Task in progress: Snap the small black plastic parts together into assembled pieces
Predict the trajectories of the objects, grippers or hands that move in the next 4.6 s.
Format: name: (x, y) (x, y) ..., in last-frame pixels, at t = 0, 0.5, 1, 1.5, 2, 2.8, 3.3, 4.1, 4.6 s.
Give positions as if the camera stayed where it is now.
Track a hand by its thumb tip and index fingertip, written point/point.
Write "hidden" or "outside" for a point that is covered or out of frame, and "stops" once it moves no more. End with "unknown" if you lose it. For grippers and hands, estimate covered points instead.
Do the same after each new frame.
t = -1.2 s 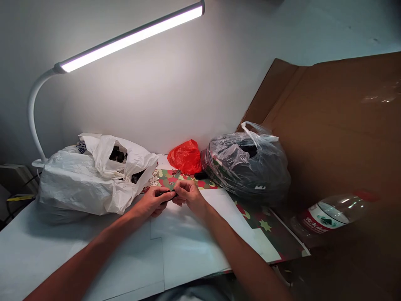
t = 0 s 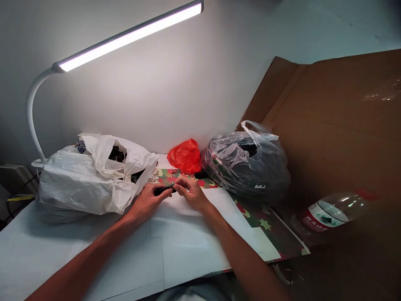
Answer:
black plastic housing: (163, 191) (162, 186) (163, 188) (157, 186) (169, 205) (167, 193) (167, 198) (166, 213) (164, 212)
small metal clip: hidden hidden hidden hidden hidden (158, 177) (172, 182) (171, 201) (170, 205)
left hand: (176, 189)/(172, 197) (170, 186)/(167, 185) (170, 188)/(163, 189) (164, 187)/(162, 183) (164, 206)/(171, 207) (170, 193)/(169, 201) (171, 192)/(166, 198) (169, 208)/(162, 205) (169, 206)/(163, 207)
right hand: (173, 185)/(175, 190) (169, 190)/(170, 185) (169, 190)/(174, 192) (166, 188)/(168, 180) (157, 180)/(156, 179) (159, 176)/(158, 176) (173, 184)/(177, 185) (177, 208)/(179, 209) (176, 211)/(179, 208)

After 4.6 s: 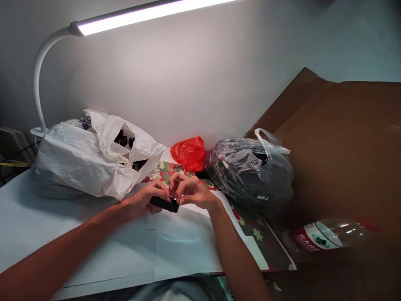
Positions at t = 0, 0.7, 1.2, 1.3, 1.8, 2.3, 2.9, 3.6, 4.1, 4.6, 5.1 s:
black plastic housing: (165, 204) (166, 184) (167, 178) (166, 179) (171, 185) (170, 183) (170, 184) (169, 187) (170, 182) (170, 181) (169, 187)
left hand: (171, 199)/(163, 199) (174, 184)/(168, 189) (173, 179)/(169, 182) (173, 180)/(171, 183) (177, 185)/(174, 188) (178, 184)/(174, 188) (177, 185)/(173, 188) (176, 187)/(171, 190) (178, 181)/(171, 185) (177, 180)/(172, 183) (180, 181)/(171, 185)
right hand: (180, 205)/(181, 203) (175, 180)/(170, 178) (176, 176)/(171, 175) (177, 175)/(171, 177) (179, 174)/(176, 183) (181, 174)/(180, 183) (180, 175)/(181, 184) (178, 179)/(181, 187) (180, 176)/(180, 183) stops

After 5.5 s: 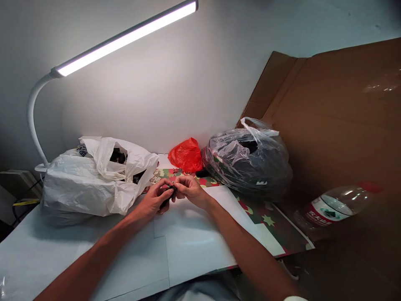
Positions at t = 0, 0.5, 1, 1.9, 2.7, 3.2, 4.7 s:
right hand: (174, 183)/(177, 190) (176, 181)/(180, 191) (171, 190)/(182, 195) (170, 192)/(181, 196) (173, 184)/(177, 191) (172, 189)/(177, 192) (173, 182)/(175, 187)

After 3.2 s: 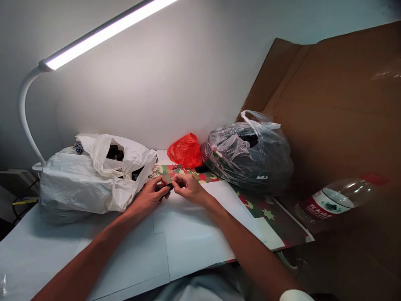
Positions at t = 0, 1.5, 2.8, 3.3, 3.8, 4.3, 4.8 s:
left hand: (175, 185)/(167, 188) (174, 182)/(172, 187) (173, 182)/(170, 188) (175, 184)/(173, 189) (175, 184)/(173, 187) (175, 180)/(171, 184) (169, 178)/(170, 183)
right hand: (170, 186)/(176, 188) (171, 178)/(173, 184) (169, 179)/(173, 183) (169, 179)/(172, 183) (170, 178)/(172, 183) (177, 170)/(173, 181) (167, 181)/(175, 189)

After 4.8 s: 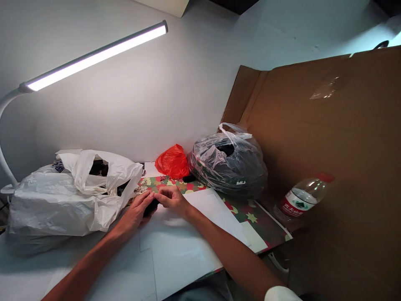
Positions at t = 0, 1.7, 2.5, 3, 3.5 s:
black plastic housing: (150, 207) (153, 207) (152, 203) (151, 198) (218, 156)
left hand: (155, 192)/(158, 197) (153, 200)/(157, 202) (153, 191)/(152, 204) (150, 189)/(154, 197) (142, 193)/(153, 199)
right hand: (154, 195)/(163, 203) (154, 202)/(165, 207) (154, 200)/(158, 199) (152, 199)/(155, 192) (188, 188)/(195, 184)

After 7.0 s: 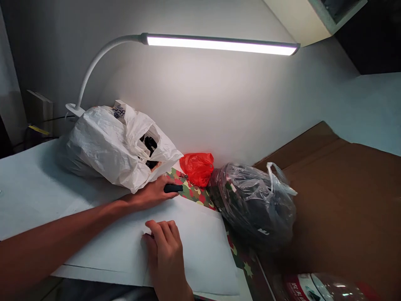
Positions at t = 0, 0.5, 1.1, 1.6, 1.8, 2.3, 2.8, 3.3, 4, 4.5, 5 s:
black plastic housing: hidden (174, 188) (177, 193) (176, 194) (176, 193) (177, 195) (177, 193) (175, 173) (174, 173) (177, 174) (180, 183)
small white label: (147, 231) (183, 197) (180, 193) (180, 194) (180, 193) (178, 195) (180, 192) (174, 171) (173, 172) hidden hidden
right hand: (153, 234)/(143, 232) (186, 198)/(184, 202) (187, 189)/(186, 194) (186, 190)/(185, 195) (186, 190)/(186, 195) (185, 191)/(187, 196) (178, 190)/(187, 187) (176, 174)/(175, 173) (181, 178)/(179, 179) (192, 178)/(190, 177) (191, 180)/(191, 176)

